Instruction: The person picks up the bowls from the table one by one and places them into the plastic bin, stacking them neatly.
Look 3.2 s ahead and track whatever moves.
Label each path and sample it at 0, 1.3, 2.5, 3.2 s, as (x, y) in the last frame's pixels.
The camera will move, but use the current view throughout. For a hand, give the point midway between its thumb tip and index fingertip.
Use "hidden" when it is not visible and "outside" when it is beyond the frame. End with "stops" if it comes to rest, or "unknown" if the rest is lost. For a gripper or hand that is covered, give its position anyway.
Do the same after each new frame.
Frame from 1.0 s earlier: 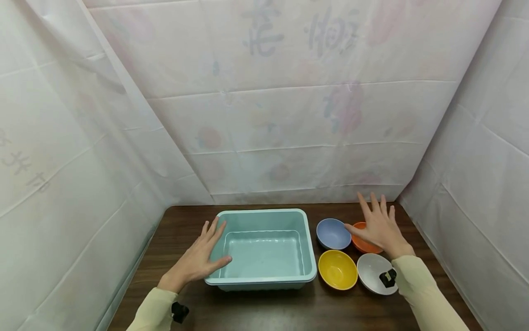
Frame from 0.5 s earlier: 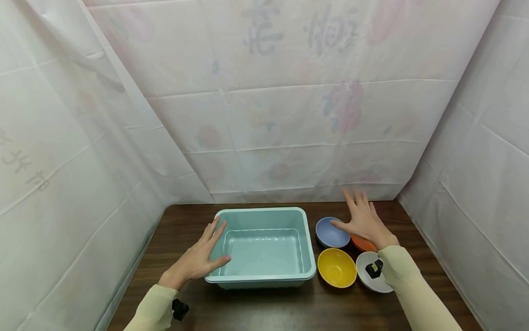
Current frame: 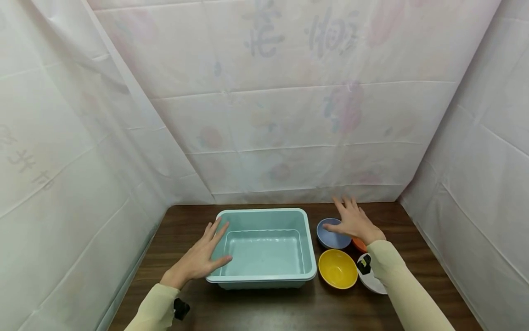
right hand: (322, 211) (311, 228) (312, 232) (313, 227)

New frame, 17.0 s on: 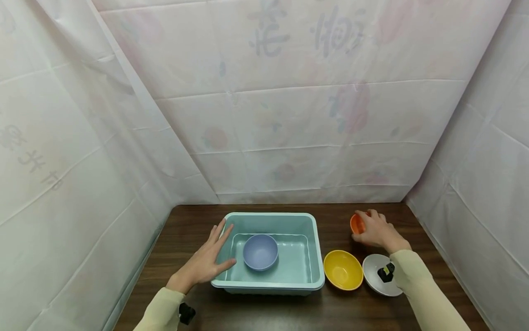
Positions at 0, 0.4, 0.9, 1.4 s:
orange bowl: (367, 226) (361, 222) (351, 218) (343, 214)
right hand: (348, 225) (342, 221) (332, 216) (324, 215)

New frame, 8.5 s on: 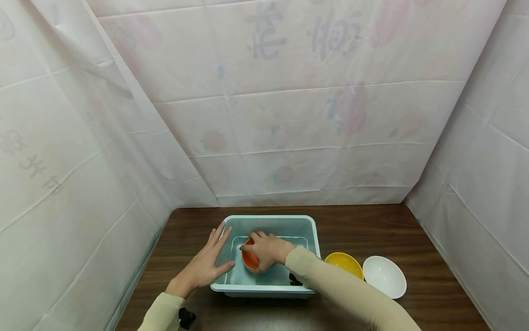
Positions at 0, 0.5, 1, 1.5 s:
right hand: (238, 263) (237, 259) (237, 248) (248, 236)

